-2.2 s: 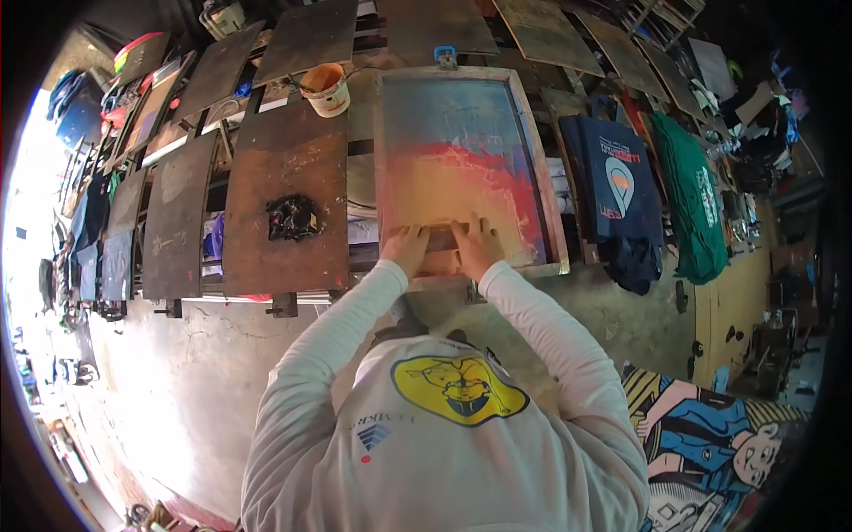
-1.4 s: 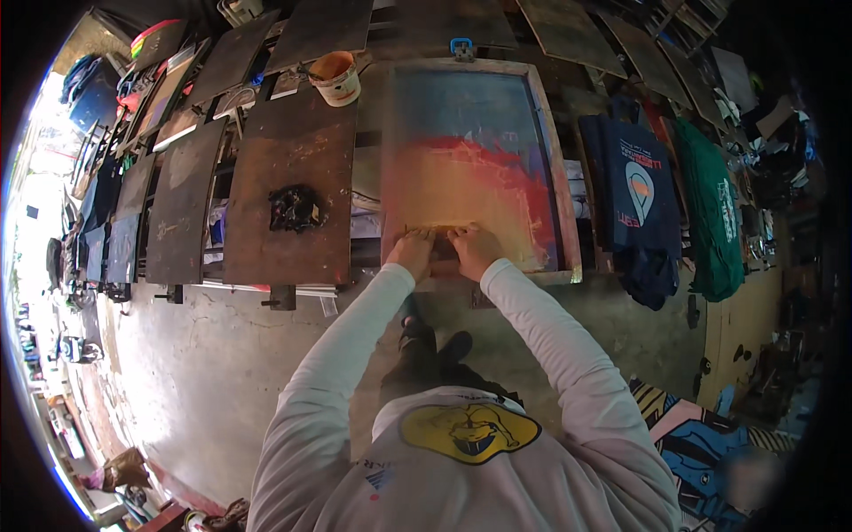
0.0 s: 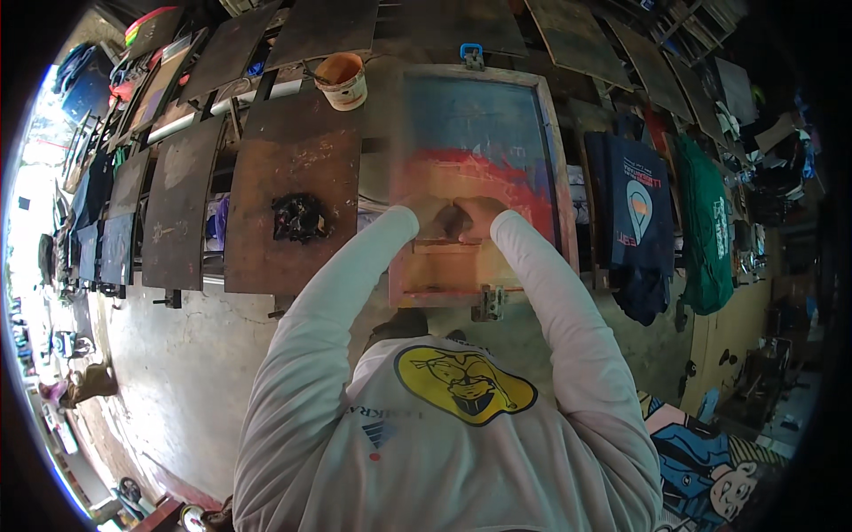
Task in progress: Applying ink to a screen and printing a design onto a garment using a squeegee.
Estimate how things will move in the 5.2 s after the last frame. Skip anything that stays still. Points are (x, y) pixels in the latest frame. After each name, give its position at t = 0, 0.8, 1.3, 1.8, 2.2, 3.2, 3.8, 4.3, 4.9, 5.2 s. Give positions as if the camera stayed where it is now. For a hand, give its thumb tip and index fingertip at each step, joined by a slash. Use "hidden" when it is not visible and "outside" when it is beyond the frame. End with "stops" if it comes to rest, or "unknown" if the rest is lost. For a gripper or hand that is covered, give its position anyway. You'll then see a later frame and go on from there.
wooden squeegee: (450, 226) (435, 170) (452, 205) (448, 254) (453, 244) (462, 221) (457, 150) (462, 188) (457, 160) (453, 162)
left hand: (441, 236)/(445, 211) (428, 174)/(428, 166) (437, 209)/(438, 193) (437, 254)/(435, 241) (444, 251)/(440, 236) (448, 217)/(448, 210) (439, 155)/(439, 148) (444, 195)/(438, 188) (443, 172)/(437, 168) (440, 170)/(434, 164)
right hand: (465, 238)/(457, 209) (460, 172)/(450, 163) (467, 211)/(460, 202) (458, 260)/(461, 250) (463, 255)/(464, 245) (468, 225)/(466, 220) (454, 155)/(463, 153) (457, 194)/(464, 187) (461, 168)/(465, 164) (458, 169)/(463, 165)

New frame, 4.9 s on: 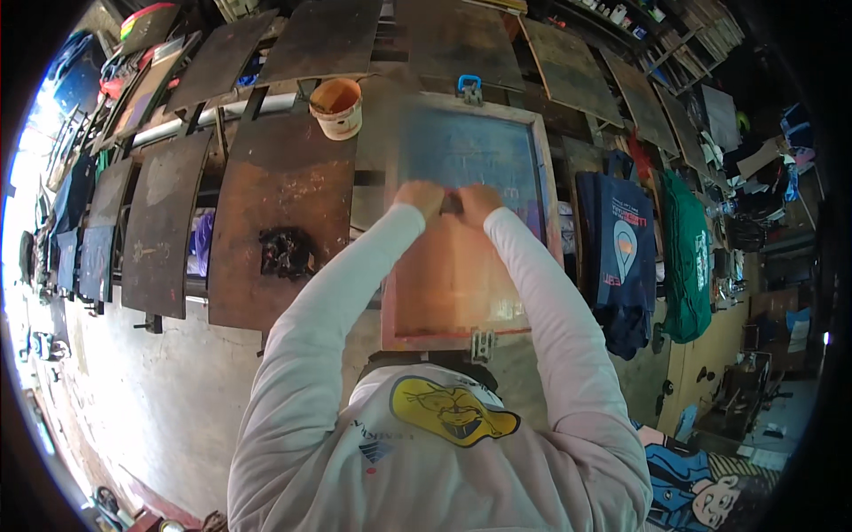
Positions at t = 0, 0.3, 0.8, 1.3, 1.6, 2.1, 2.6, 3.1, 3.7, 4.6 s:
wooden squeegee: (451, 203) (447, 204) (444, 252) (443, 279) (438, 237) (443, 215) (444, 265) (446, 288) (451, 199) (447, 234)
left hand: (438, 215)/(432, 211) (434, 213)/(427, 205) (434, 263)/(430, 250) (434, 289)/(431, 272) (428, 244)/(433, 233) (432, 226)/(427, 214) (432, 272)/(429, 260) (435, 294)/(430, 282) (437, 204)/(435, 194) (438, 244)/(435, 230)
right hand: (454, 211)/(459, 207) (451, 212)/(456, 207) (452, 259)/(453, 251) (446, 289)/(453, 276) (437, 249)/(449, 237) (448, 222)/(454, 214) (452, 274)/(457, 264) (455, 295)/(459, 285) (455, 207)/(459, 197) (450, 241)/(456, 233)

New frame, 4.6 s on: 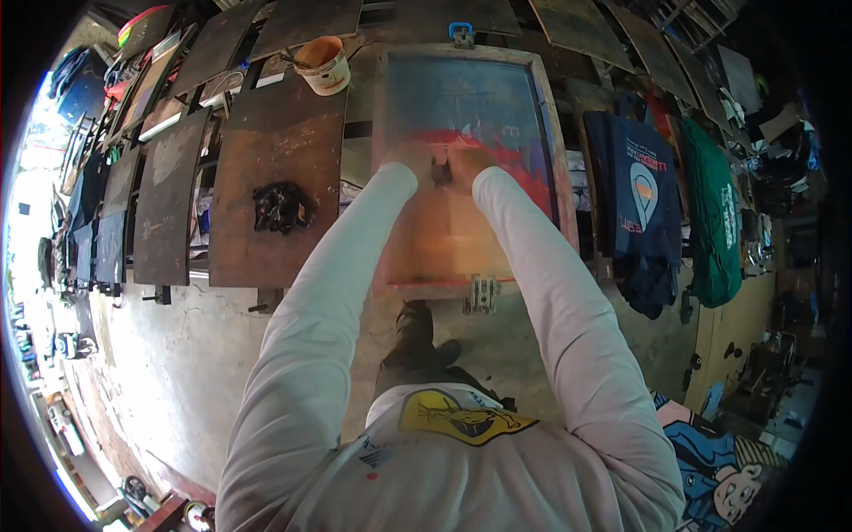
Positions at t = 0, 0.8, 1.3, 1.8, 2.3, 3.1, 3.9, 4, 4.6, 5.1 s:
wooden squeegee: (441, 173) (455, 239) (462, 235) (447, 130) (451, 180) (473, 155) (461, 229) (463, 231) (513, 213) (452, 237)
left hand: (430, 183)/(427, 170) (432, 247)/(429, 229) (436, 234)/(438, 225) (430, 141)/(427, 131) (430, 186)/(429, 175) (456, 166)/(455, 152) (446, 237)/(446, 223) (446, 238)/(446, 224) (490, 201)/(499, 193) (450, 214)/(457, 216)
right hand: (444, 180)/(452, 173) (487, 204)/(475, 188) (466, 244)/(473, 220) (466, 140)/(465, 132) (460, 186)/(465, 179) (480, 167)/(493, 163) (477, 243)/(481, 223) (478, 243)/(483, 225) (505, 234)/(519, 226) (445, 253)/(460, 260)

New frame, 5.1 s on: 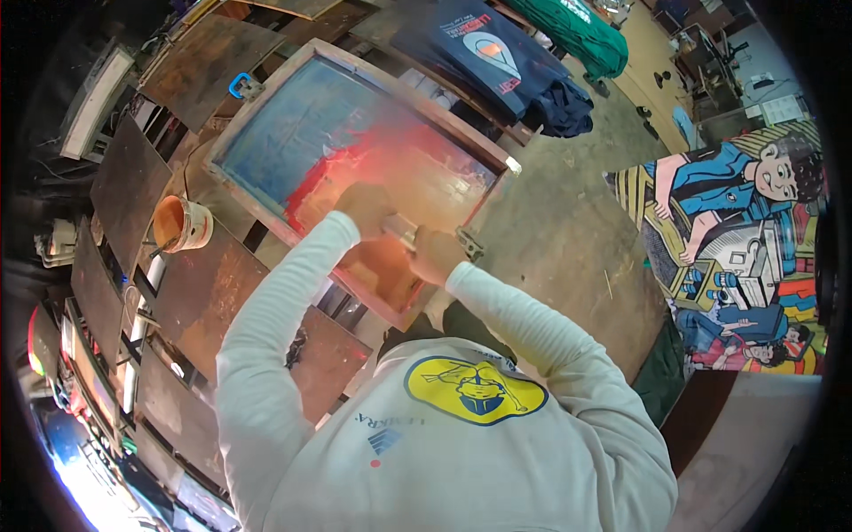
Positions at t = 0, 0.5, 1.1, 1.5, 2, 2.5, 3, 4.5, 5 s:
wooden squeegee: (402, 233) (440, 189) (380, 253) (380, 219) (398, 236) (380, 239) (390, 244) (416, 260) (376, 230)
left hand: (383, 220)/(388, 215) (411, 186)/(416, 183) (363, 243)/(374, 236) (360, 226)/(362, 219) (383, 254)/(377, 247) (373, 253)/(359, 245) (387, 255)/(371, 249) (404, 274)/(391, 270) (378, 241)/(360, 234)
right hand: (410, 249)/(424, 240) (437, 208)/(453, 203) (386, 273)/(404, 266) (389, 233)/(404, 222) (415, 241)/(412, 223) (391, 216)/(387, 214) (410, 233)/(399, 221) (427, 250)/(424, 232) (398, 227)/(386, 207)

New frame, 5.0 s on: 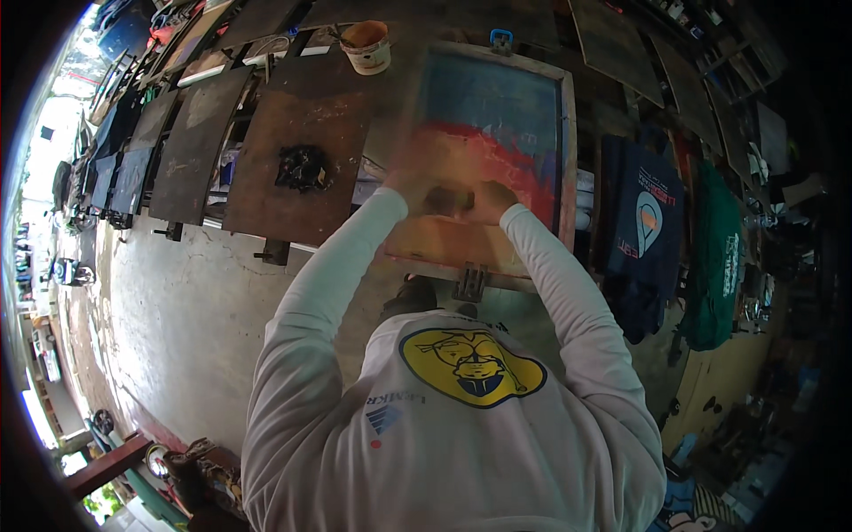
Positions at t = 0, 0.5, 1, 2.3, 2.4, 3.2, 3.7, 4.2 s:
wooden squeegee: (447, 201) (450, 224) (439, 239) (453, 207) (451, 202) (532, 213) (474, 227) (491, 272)
left hand: (439, 206)/(437, 189) (429, 226)/(429, 214) (425, 247)/(423, 228) (434, 214)/(434, 197) (436, 210)/(435, 195) (274, 322)/(313, 251) (244, 294)/(267, 254) (283, 235)/(304, 219)
right hand: (459, 218)/(470, 201) (460, 234)/(472, 226) (454, 254)/(467, 246) (461, 222)/(474, 213) (462, 220)/(474, 211) (522, 247)/(509, 244) (483, 260)/(459, 279) (449, 298)/(451, 284)

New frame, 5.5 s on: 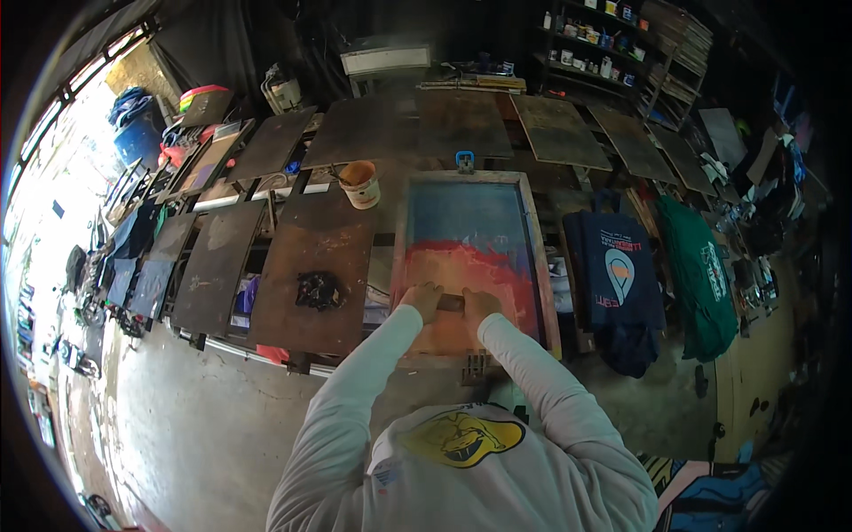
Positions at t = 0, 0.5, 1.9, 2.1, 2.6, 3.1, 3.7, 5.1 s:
wooden squeegee: (450, 303) (457, 322) (453, 281) (454, 278) (455, 309) (454, 316) (451, 292) (453, 340)
left hand: (433, 306)/(437, 293) (438, 327)/(440, 312) (438, 270)/(437, 269) (437, 276)/(436, 271) (438, 307)/(438, 298) (437, 316)/(437, 307) (432, 291)/(434, 281) (445, 346)/(441, 328)
right hand: (467, 308)/(469, 298) (469, 339)/(477, 322) (464, 283)/(467, 270) (463, 286)/(468, 275) (467, 310)/(472, 298) (468, 324)/(473, 312) (466, 289)/(467, 283) (467, 345)/(471, 331)

